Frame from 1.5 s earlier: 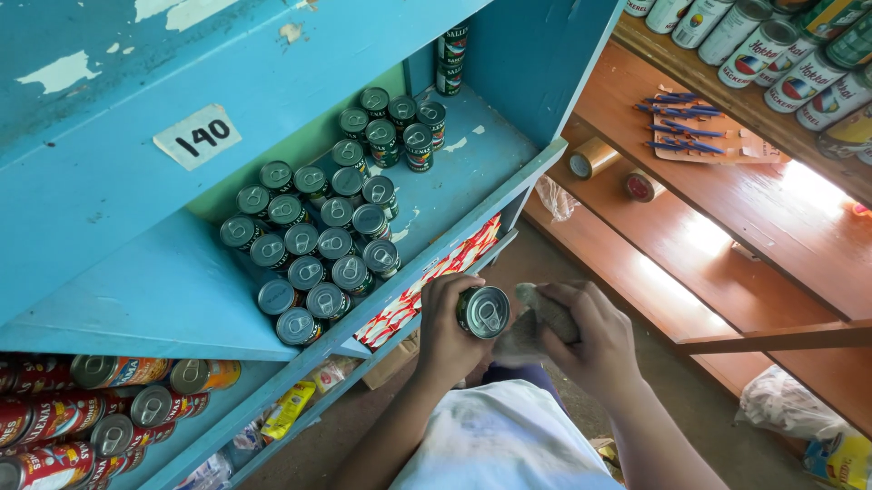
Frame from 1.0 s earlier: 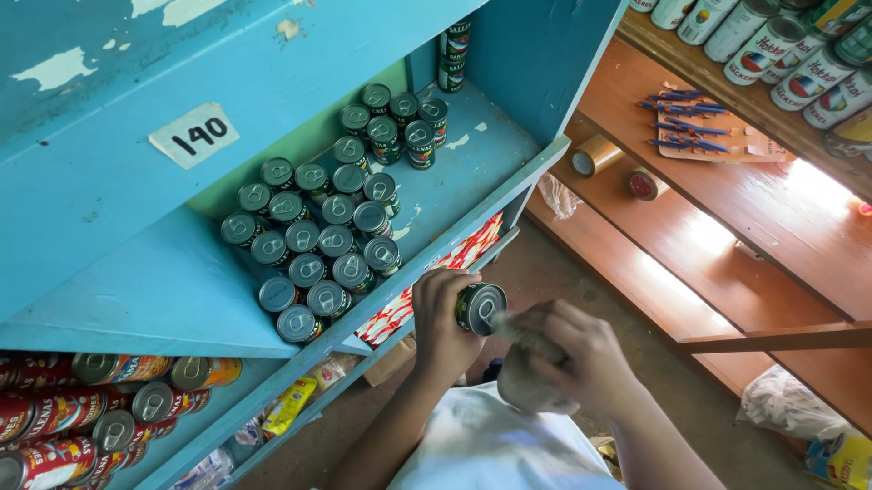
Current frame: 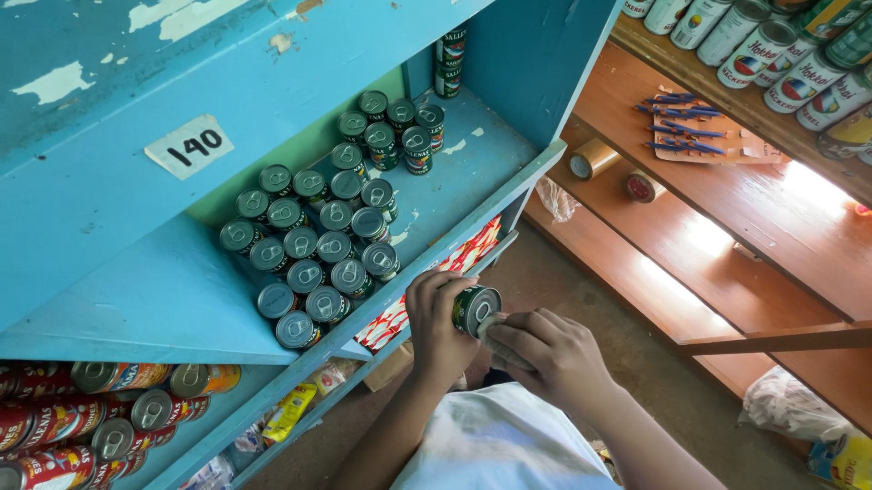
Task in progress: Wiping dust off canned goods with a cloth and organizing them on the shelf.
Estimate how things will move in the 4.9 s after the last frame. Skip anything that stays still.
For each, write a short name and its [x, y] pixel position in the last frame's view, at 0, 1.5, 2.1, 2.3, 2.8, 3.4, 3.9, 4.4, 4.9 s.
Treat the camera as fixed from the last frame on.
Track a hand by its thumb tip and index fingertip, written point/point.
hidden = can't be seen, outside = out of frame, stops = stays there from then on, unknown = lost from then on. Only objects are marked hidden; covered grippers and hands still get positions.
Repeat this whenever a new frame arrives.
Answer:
green sardine can: [474, 310] [484, 312] [491, 323] [490, 321] [486, 326] [490, 328] [491, 329] [492, 325] [482, 317]
gray-brown cloth: [504, 346] [516, 346] [511, 351] [515, 341] [512, 331] [518, 329] [527, 327] [527, 332] [501, 369]
left hand: [488, 315]/[475, 281] [486, 317]/[483, 283] [500, 319]/[502, 292] [508, 319]/[495, 289] [524, 339]/[490, 297] [518, 336]/[499, 297] [513, 329]/[493, 296] [463, 327]/[494, 285] [484, 313]/[484, 286]
right hand: [499, 354]/[494, 324] [512, 355]/[508, 315] [506, 332]/[508, 306] [516, 323]/[515, 300] [512, 326]/[510, 300] [516, 329]/[520, 310] [512, 328]/[528, 314] [515, 327]/[536, 319] [507, 327]/[523, 330]

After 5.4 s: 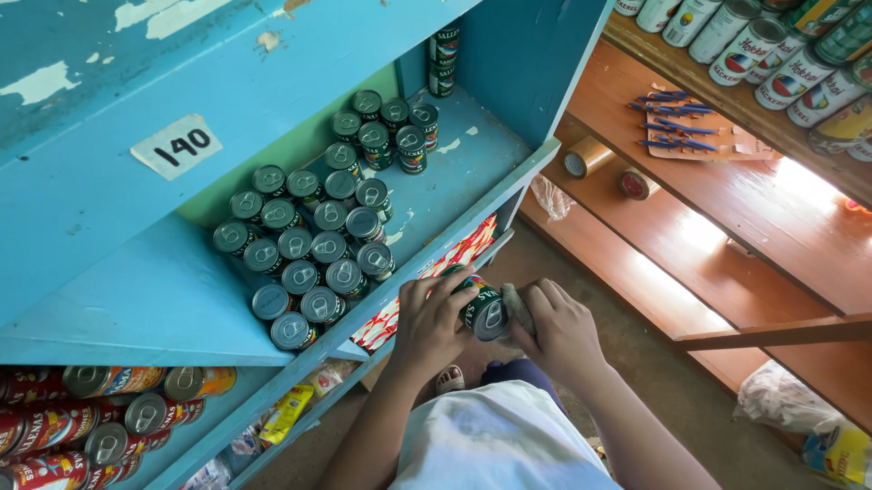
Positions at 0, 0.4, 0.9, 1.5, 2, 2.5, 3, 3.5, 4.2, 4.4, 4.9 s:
green sardine can: [477, 305] [460, 297] [464, 305] [474, 311] [471, 306] [471, 297] [469, 297] [471, 296] [461, 288] stops
gray-brown cloth: [519, 316] [493, 383] [493, 355] [499, 355] [511, 341] [516, 332] [473, 331] [490, 326] [478, 328] [476, 304] [473, 341]
left hand: [468, 307]/[483, 283] [468, 299]/[445, 292] [464, 314]/[452, 293] [477, 307]/[467, 295] [463, 301]/[469, 288] [486, 319]/[458, 278] [448, 274]/[476, 275] [440, 265]/[477, 268] [428, 280]/[454, 257] [425, 281]/[461, 260] [428, 285]/[460, 264]
right hand: [509, 318]/[529, 313] [496, 353]/[501, 336] [488, 362]/[488, 327] [499, 334]/[497, 312] [504, 329]/[506, 307] [510, 320]/[508, 299] [475, 333]/[464, 296] [494, 310]/[493, 258] [474, 329]/[481, 274] [474, 338]/[464, 296] [480, 334]/[479, 287]

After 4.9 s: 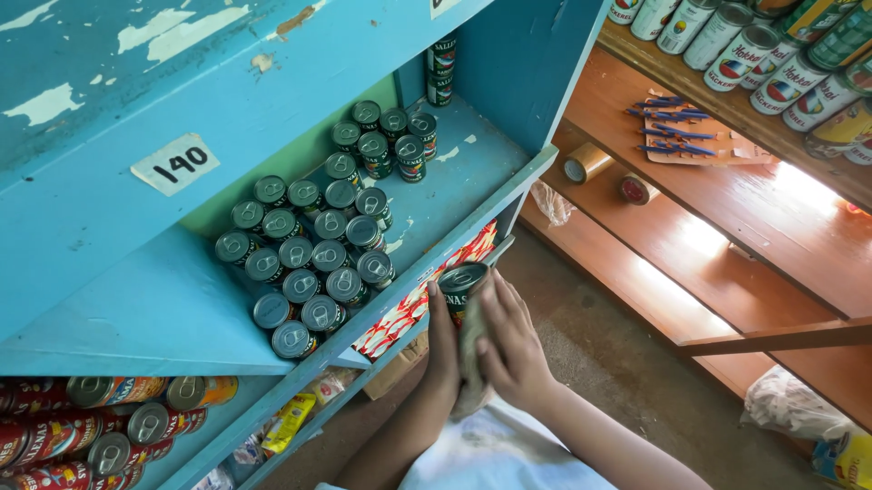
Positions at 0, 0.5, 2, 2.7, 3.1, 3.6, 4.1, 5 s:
left hand: [428, 291]/[460, 270] [432, 291]/[480, 273] [450, 300]/[456, 268] [452, 302]/[472, 270] [458, 302]/[472, 270] [456, 310]/[476, 271] [448, 297]/[480, 266] [465, 287]/[466, 262]
right hand: [480, 341]/[479, 294] [473, 347]/[463, 306] [487, 328]/[502, 270] [491, 339]/[507, 281] [478, 357]/[481, 307] [491, 344]/[509, 287] [493, 350]/[511, 289] [491, 324]/[511, 267]

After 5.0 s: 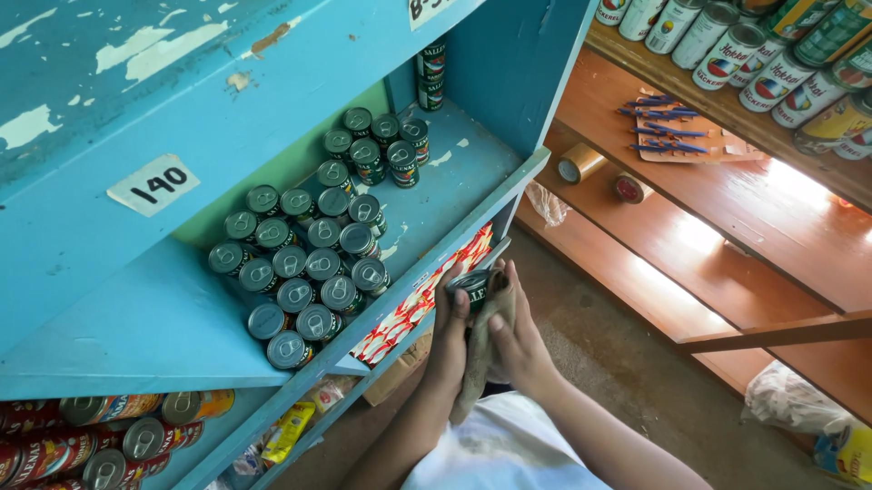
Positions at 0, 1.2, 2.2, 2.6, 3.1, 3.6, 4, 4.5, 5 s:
green sardine can: [471, 295] [475, 291] [473, 298] [470, 304] [466, 301] [455, 302] [449, 308] [446, 311] [440, 299]
gray-brown cloth: [481, 344] [484, 341] [484, 347] [498, 339] [482, 337] [537, 343] [456, 313] [483, 335] [476, 348]
left hand: [459, 292]/[461, 266] [466, 290]/[468, 259] [477, 312]/[476, 269] [479, 313]/[448, 263] [467, 304]/[456, 260] [419, 284]/[439, 258] [421, 280]/[463, 281] [416, 286]/[445, 290] [412, 285]/[435, 282]
right hand: [486, 329]/[505, 271] [487, 332]/[500, 274] [490, 350]/[500, 281] [507, 334]/[492, 309] [489, 360]/[496, 303] [567, 303]/[555, 321] [463, 347]/[445, 313] [470, 324]/[475, 324] [462, 336]/[468, 331]

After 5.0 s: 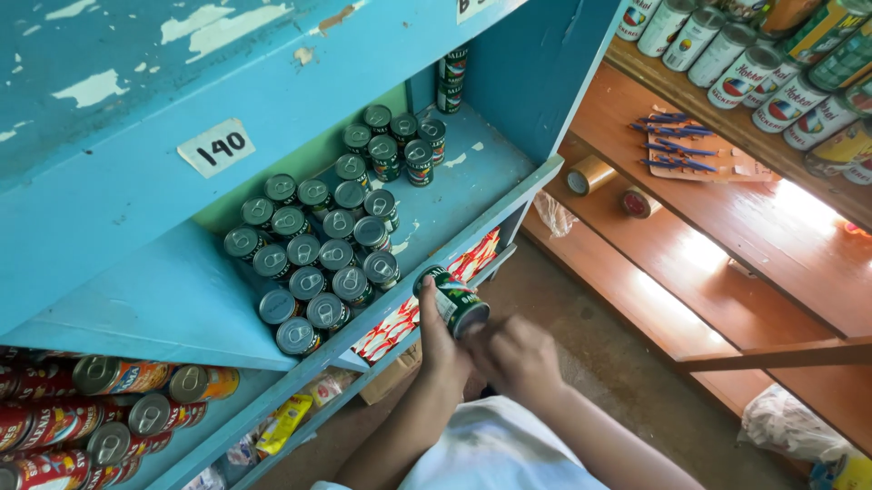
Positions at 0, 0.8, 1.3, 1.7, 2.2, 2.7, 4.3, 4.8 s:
green sardine can: [452, 301] [457, 308] [464, 311] [465, 305] [459, 301] [457, 303] [439, 247] [294, 101]
gray-brown cloth: [488, 348] [494, 356] [493, 360] [498, 366] [490, 359] [505, 360] [416, 169] [416, 169]
left hand: [425, 285]/[448, 283] [431, 288]/[452, 291] [442, 291]/[455, 283] [443, 286]/[457, 280] [440, 281]/[455, 272] [435, 284]/[449, 276] [439, 285]/[382, 242] outside
right hand: [475, 336]/[481, 331] [475, 335]/[482, 329] [481, 348]/[487, 343] [487, 341]/[494, 335] [484, 335]/[492, 332] [491, 327]/[495, 322] [440, 291]/[400, 181] unknown

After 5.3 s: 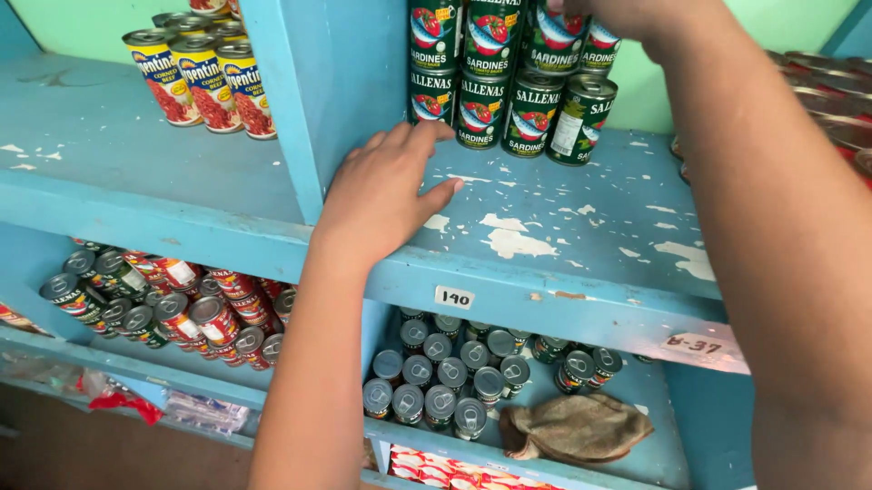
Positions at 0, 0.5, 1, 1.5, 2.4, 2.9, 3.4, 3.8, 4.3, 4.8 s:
green sardine can: [555, 165] [555, 50] [554, 45] [551, 30] [548, 28] hidden hidden hidden hidden hidden
gray-brown cloth: [578, 429] [578, 429] [578, 429] [578, 429] [578, 429] [578, 429] [578, 429] [578, 429] [578, 429] [600, 435]
green sardine can: [512, 376] [512, 376] [512, 376] [512, 376] [512, 376] [512, 376] [512, 376] [555, 401] outside [505, 489]
left hand: [448, 189]/[444, 138] [451, 191]/[441, 135] [453, 192]/[444, 139] [449, 186]/[440, 132] [436, 173]/[427, 123] [430, 188]/[424, 144] [425, 207]/[414, 200] [401, 320]/[404, 333] outside outside/[494, 446]

